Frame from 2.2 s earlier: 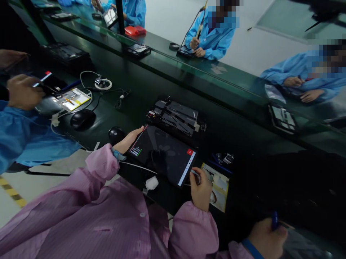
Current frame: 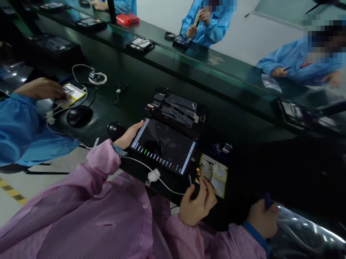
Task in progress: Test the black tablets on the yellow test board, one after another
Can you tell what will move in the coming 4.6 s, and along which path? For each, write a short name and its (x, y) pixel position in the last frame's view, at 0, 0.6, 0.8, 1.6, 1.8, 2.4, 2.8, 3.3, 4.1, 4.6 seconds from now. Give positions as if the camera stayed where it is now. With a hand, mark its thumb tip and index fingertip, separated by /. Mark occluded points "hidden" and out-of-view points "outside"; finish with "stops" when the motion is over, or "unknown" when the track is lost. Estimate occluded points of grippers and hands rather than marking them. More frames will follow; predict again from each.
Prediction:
white charging cable: (180, 194) (185, 188) stops
right hand: (190, 183)/(196, 174) (161, 165)/(169, 157) (154, 163)/(163, 154) (161, 167)/(167, 159) (162, 167)/(169, 160) (154, 165)/(160, 157) (157, 168)/(163, 160) (157, 168)/(163, 160) (231, 182)/(224, 166) (158, 168)/(163, 159)

